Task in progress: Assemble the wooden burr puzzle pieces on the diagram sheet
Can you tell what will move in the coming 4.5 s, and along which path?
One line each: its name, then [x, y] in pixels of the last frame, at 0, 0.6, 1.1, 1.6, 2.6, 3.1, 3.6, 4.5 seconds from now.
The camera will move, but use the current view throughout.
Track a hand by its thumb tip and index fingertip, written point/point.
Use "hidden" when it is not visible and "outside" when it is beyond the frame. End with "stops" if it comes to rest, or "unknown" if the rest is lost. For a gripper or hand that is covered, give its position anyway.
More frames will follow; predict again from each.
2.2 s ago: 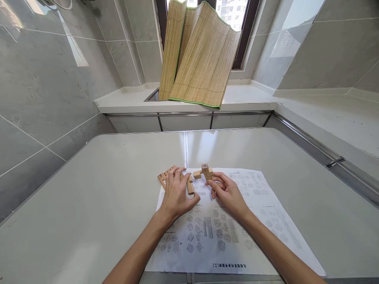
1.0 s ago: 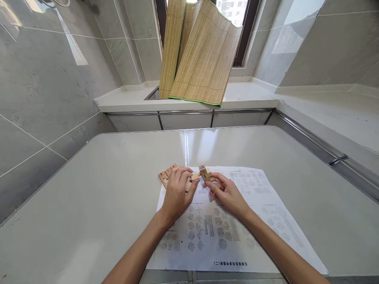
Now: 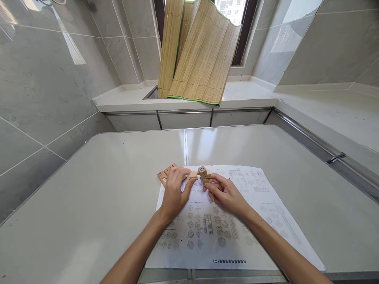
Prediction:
pale notched wooden bar with marked end: [204, 176] [199, 182] [212, 167] [208, 170] [205, 179] [201, 184] [194, 176] [191, 175]
pale notched wooden bar: [197, 174] [198, 171] [202, 180] [201, 183] [195, 183] hidden hidden [185, 177]
left hand: [194, 178]/[194, 176] [192, 177]/[193, 176] [200, 183]/[196, 187] [202, 189]/[196, 193] [199, 189]/[199, 178] [202, 197]/[208, 181] [195, 183]/[197, 179] [198, 194]/[199, 205]
right hand: [205, 183]/[201, 183] [200, 188]/[198, 185] [211, 173]/[212, 177] [208, 175]/[210, 179] [208, 186]/[215, 190] [205, 191]/[210, 194] [204, 188]/[204, 192] [205, 188]/[203, 193]

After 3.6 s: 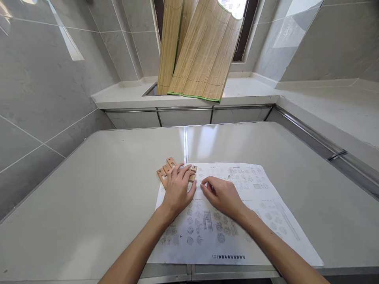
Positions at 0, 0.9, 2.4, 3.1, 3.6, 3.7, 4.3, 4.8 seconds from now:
left hand: [194, 181]/[196, 176] [198, 191]/[199, 202] [149, 168]/[152, 173] [152, 169]/[155, 173] [161, 164]/[163, 166] [165, 163]/[167, 163] [173, 172]/[175, 162] [172, 170]/[173, 165]

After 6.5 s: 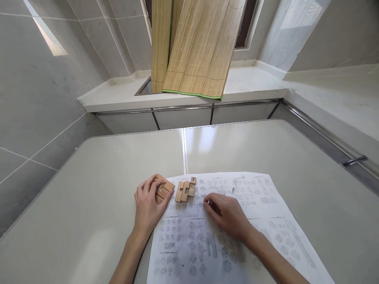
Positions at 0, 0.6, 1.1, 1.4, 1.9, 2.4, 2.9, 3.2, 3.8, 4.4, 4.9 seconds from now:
flat brown notched plate marked 3: [159, 199] [156, 208] [157, 211] [157, 215] [154, 235] [187, 212] [219, 190] [221, 184] [223, 191] stops
flat brown slotted plate: [162, 192] [159, 201] [160, 204] [160, 207] [159, 225] [210, 216] [226, 188] [228, 185] [229, 179] [227, 184] [228, 186]
flat brown slotted plate: [165, 183] [162, 191] [163, 192] [163, 196] [164, 211] [217, 204] [237, 189] [238, 186] [238, 185] [233, 186] [234, 186]
left hand: [170, 191]/[165, 184] [168, 200]/[162, 192] [170, 201]/[162, 193] [169, 205]/[162, 197] [169, 225]/[163, 212] [222, 222]/[220, 206] [230, 198]/[223, 179] [223, 195]/[212, 200] [217, 196]/[212, 210] [212, 194]/[208, 209] [215, 195]/[210, 209]
right hand: [207, 203]/[207, 208] [207, 203]/[206, 208] [207, 204]/[207, 209] [207, 204]/[207, 210] [208, 204]/[207, 210] [221, 189]/[199, 197] [231, 176]/[216, 178] [231, 177]/[218, 176] [240, 171]/[221, 173] [237, 173]/[220, 165] [238, 173]/[219, 167]

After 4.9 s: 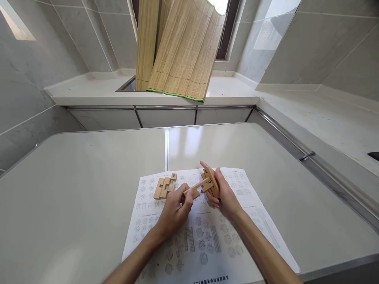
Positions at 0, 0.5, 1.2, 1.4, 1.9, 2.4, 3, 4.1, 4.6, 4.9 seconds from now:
flat brown notched plate marked 3: [198, 188] [198, 192] [190, 176] [192, 177] [193, 179] [192, 178] [191, 176] [185, 172] stops
flat brown slotted plate: [207, 182] [204, 184] [208, 191] [208, 192] [209, 196] [210, 200] [210, 200] [208, 186] [205, 175] [202, 178]
flat brown slotted plate: [212, 181] [209, 186] [198, 171] [200, 172] [201, 175] [191, 183] [190, 181] [185, 178] stops
left hand: [193, 190]/[187, 204] [196, 193]/[188, 207] [185, 180]/[185, 195] [186, 181]/[186, 195] [189, 182]/[188, 195] [189, 183]/[187, 195] [190, 183]/[187, 194] [189, 181]/[197, 184] [190, 181]/[195, 189] [190, 181]/[194, 189]
right hand: [215, 167]/[199, 164] [208, 172]/[195, 167] [206, 172]/[201, 185] [206, 176]/[210, 190] [206, 179]/[213, 190] [196, 186]/[202, 199] [197, 182]/[200, 197] [213, 174]/[212, 181] [210, 175]/[208, 181] [207, 177]/[203, 183]

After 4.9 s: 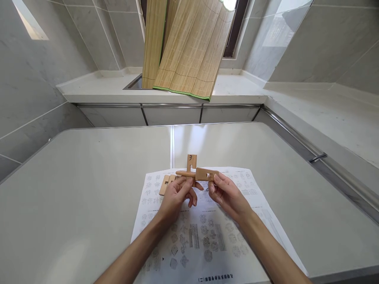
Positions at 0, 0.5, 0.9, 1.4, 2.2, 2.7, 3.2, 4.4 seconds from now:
flat brown notched plate marked 3: [191, 169] [191, 169] [197, 172] [199, 176] [203, 179] [225, 162] [238, 164] [234, 165]
flat brown slotted plate: [207, 175] [205, 177] [202, 181] [199, 184] [202, 177] [225, 161] [238, 164] [234, 167]
flat brown slotted plate: [188, 174] [188, 174] [191, 178] [195, 182] [199, 178] [224, 162] [237, 163] [234, 165]
left hand: [196, 177]/[199, 185] [197, 178]/[199, 190] [202, 185]/[204, 195] [206, 192]/[202, 204] [208, 193]/[208, 207] [213, 197]/[211, 204] [212, 199]/[209, 204] [213, 201]/[210, 206]
right hand: [213, 174]/[208, 180] [211, 176]/[209, 172] [208, 178]/[204, 174] [204, 181]/[200, 177] [209, 175]/[204, 175] [230, 164]/[233, 167] [239, 163]/[244, 167] [208, 183]/[204, 182]

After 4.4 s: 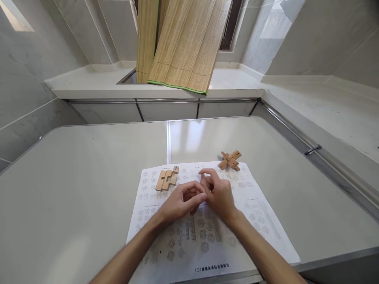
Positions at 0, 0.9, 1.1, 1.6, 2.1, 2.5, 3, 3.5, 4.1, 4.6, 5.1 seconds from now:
pale notched wooden bar with marked end: [174, 175] [174, 175] [174, 175] [176, 180] [177, 181] [178, 185] [179, 187] [179, 187] [186, 188] [187, 181] [191, 169]
pale notched wooden bar: [167, 180] [167, 180] [167, 180] [169, 185] [169, 187] [169, 189] [169, 186] [171, 186] [180, 189] stops
pale notched wooden bar: [160, 181] [160, 181] hidden hidden hidden hidden hidden [164, 189] [173, 192] [175, 182] [168, 173]
left hand: [209, 195]/[206, 200] [180, 182]/[180, 175] [182, 186]/[179, 165] [183, 188]/[183, 169] [185, 191]/[182, 170] [188, 195]/[184, 174] [183, 195]/[179, 174] [165, 172]/[168, 176] [180, 212]/[176, 185] [179, 196]/[176, 171] [166, 180]/[174, 164]
right hand: [204, 178]/[200, 177] [192, 184]/[188, 186] [191, 185]/[188, 187] [191, 185]/[187, 189] [190, 185]/[188, 190] [192, 185]/[187, 188] [191, 185]/[185, 187] [192, 185]/[187, 188] [193, 189]/[189, 188] [189, 192]/[189, 187] [193, 178]/[193, 173]

